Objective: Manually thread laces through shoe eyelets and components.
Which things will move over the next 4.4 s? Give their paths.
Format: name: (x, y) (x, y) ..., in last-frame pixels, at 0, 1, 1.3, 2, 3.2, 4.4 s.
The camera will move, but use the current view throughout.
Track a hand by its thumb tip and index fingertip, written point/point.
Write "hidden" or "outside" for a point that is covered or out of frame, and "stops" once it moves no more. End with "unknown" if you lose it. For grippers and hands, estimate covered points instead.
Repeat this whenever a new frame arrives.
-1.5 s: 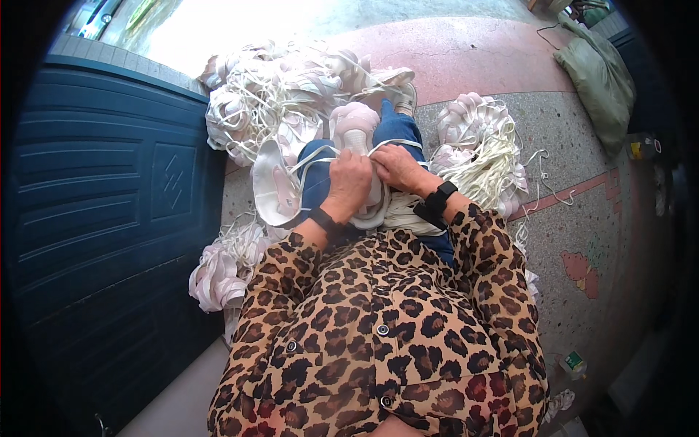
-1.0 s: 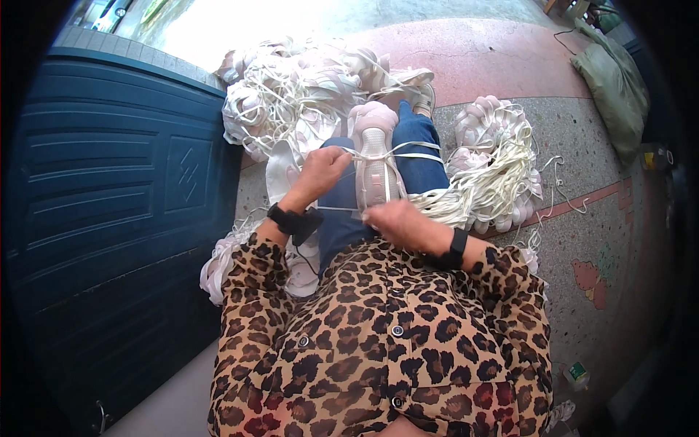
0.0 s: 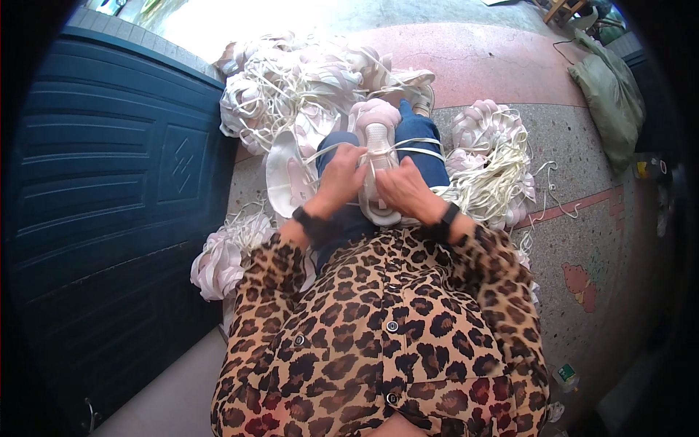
white shoelace: (374, 155) (373, 148) (369, 153) (381, 163) (391, 149) (392, 156)
left hand: (363, 168)/(369, 153) (378, 158)/(378, 158) (356, 142)/(356, 137) (360, 147)/(363, 140) (368, 142)/(368, 138) (377, 133)/(384, 129)
right hand: (381, 188)/(383, 185) (381, 149)/(367, 148) (387, 147)/(374, 145) (588, 96)/(575, 63) unknown

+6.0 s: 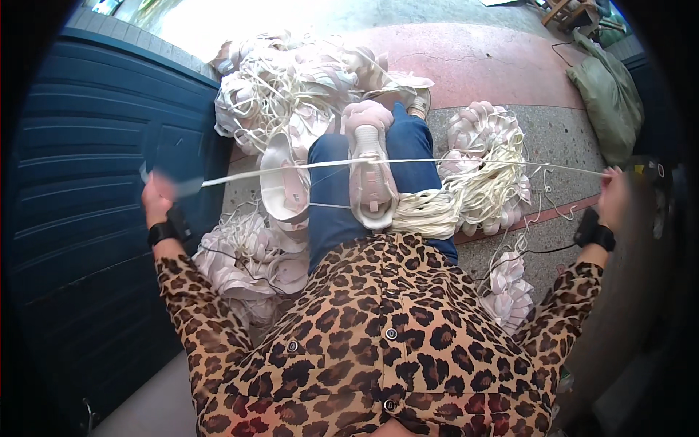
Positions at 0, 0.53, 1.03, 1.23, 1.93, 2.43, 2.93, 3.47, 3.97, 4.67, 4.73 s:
white shoelace: (371, 162) (375, 162) (374, 165) (371, 162) (376, 160) (376, 162) (377, 162) (406, 139) (398, 162) (370, 157) (371, 158)
left hand: (153, 171)/(153, 180) (356, 171)/(362, 176) (351, 173)/(352, 173) (351, 168)/(352, 170) (362, 167)/(357, 171) (373, 180)/(361, 172) (358, 166)/(362, 157) (400, 138)/(401, 119) (383, 155)/(379, 142) (357, 160)/(359, 150) (355, 159)/(356, 148)
right hand: (612, 163)/(609, 159) (399, 182)/(397, 175) (393, 164)/(393, 159) (390, 165)/(392, 161) (391, 166)/(397, 167) (393, 173)/(397, 169) (393, 173)/(394, 167) (385, 171)/(385, 167) unknown

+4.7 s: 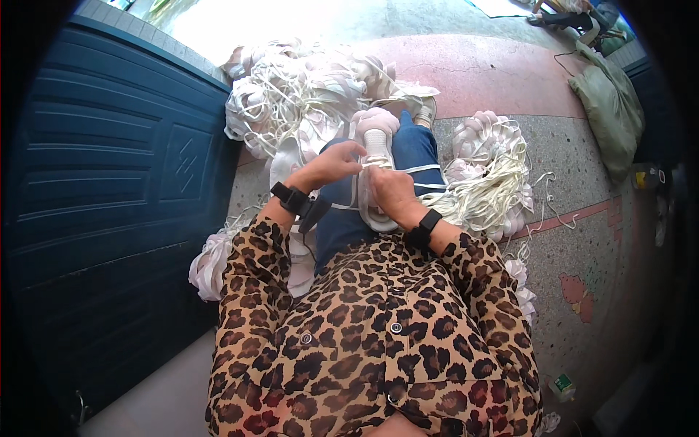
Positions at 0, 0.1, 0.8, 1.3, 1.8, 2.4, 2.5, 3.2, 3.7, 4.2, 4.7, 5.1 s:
left hand: (362, 167)/(363, 157) (360, 166)/(361, 155) (359, 154)/(358, 153) (330, 128)/(338, 141) (281, 148)/(285, 156) (354, 182)/(354, 185) (355, 181)/(354, 183) (366, 182)/(361, 184) (362, 191)/(357, 185) (374, 175)/(372, 175) (377, 172)/(377, 168) (368, 190)/(369, 186)

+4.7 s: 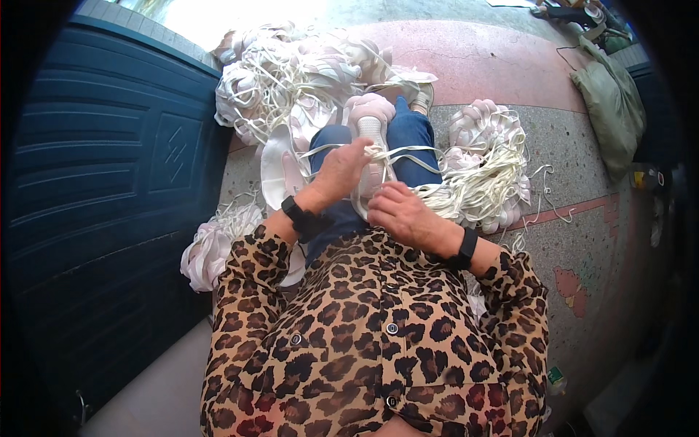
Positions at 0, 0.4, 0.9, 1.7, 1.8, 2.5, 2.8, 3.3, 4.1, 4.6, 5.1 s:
left hand: (369, 158)/(369, 154) (359, 177)/(360, 173) (367, 171)/(366, 170) (372, 173)/(370, 172) (375, 171)/(372, 172) (374, 175)/(366, 169) (377, 173)/(376, 164) (365, 186)/(375, 175) (364, 185)/(373, 176) (360, 171)/(365, 154) (364, 170)/(377, 143)
right hand: (381, 213)/(378, 210) (394, 163)/(395, 163) (386, 169)/(387, 166) (392, 175)/(391, 172) (392, 176)/(391, 173) (400, 163)/(402, 166) (399, 156)/(401, 163) (388, 172)/(383, 167) (386, 173)/(386, 174) (384, 168)/(376, 156) (380, 166)/(379, 154)

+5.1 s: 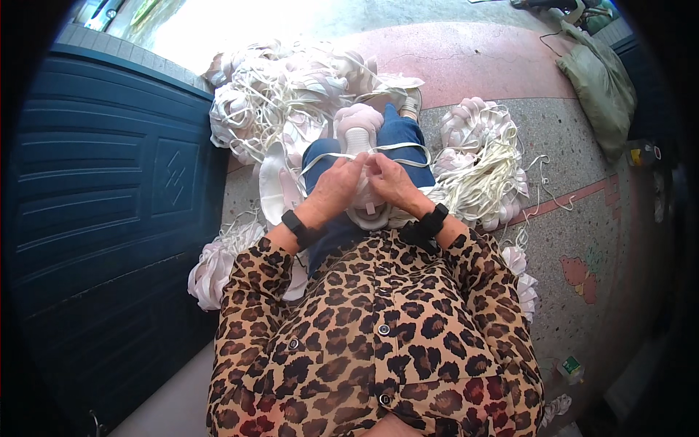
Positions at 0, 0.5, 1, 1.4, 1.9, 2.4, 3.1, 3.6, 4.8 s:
white shoelace: (366, 153) (358, 163) (363, 163) (347, 176) (359, 171) (357, 170) (361, 172) (355, 176) (374, 178)
left hand: (354, 181)/(363, 154) (330, 186)/(335, 174) (324, 159)/(334, 162) (144, 198)/(148, 193) (355, 163)/(351, 152) (347, 158)/(340, 158) (348, 181)/(344, 178) (316, 176)/(313, 180) (340, 173)/(347, 165)
right hand: (370, 176)/(367, 164) (376, 162)/(369, 155) (393, 142)/(389, 140) (380, 168)/(380, 164) (379, 193)/(388, 197) (377, 171)/(371, 164) (386, 168)/(384, 164) (384, 178)/(383, 171) (522, 191)/(517, 190)

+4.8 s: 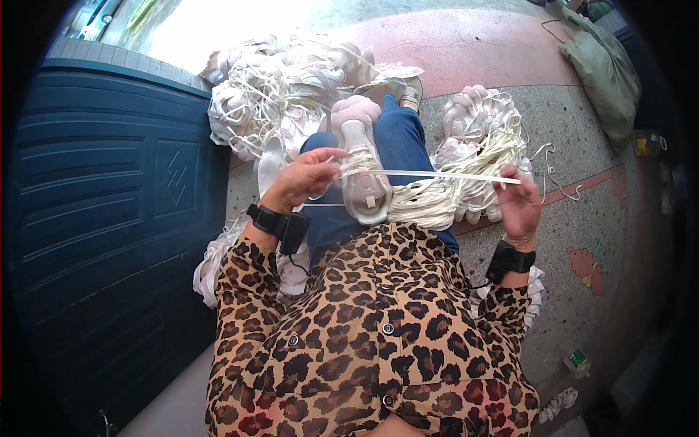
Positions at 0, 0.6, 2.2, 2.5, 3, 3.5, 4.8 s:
white shoelace: (371, 172) (352, 176) (361, 166) (362, 170) (391, 157) (372, 169) (349, 169)
left hand: (336, 167)/(344, 159) (197, 142)/(207, 141) (349, 187)/(343, 184) (348, 191)/(341, 185) (388, 153)/(390, 135) (386, 153)/(383, 134) (335, 162)/(335, 152)
right hand: (527, 182)/(522, 181) (589, 181)/(585, 196) (379, 180)/(387, 175) (387, 177)/(393, 173) (383, 181)/(382, 176) (419, 143)/(424, 137) (367, 177)/(368, 184)

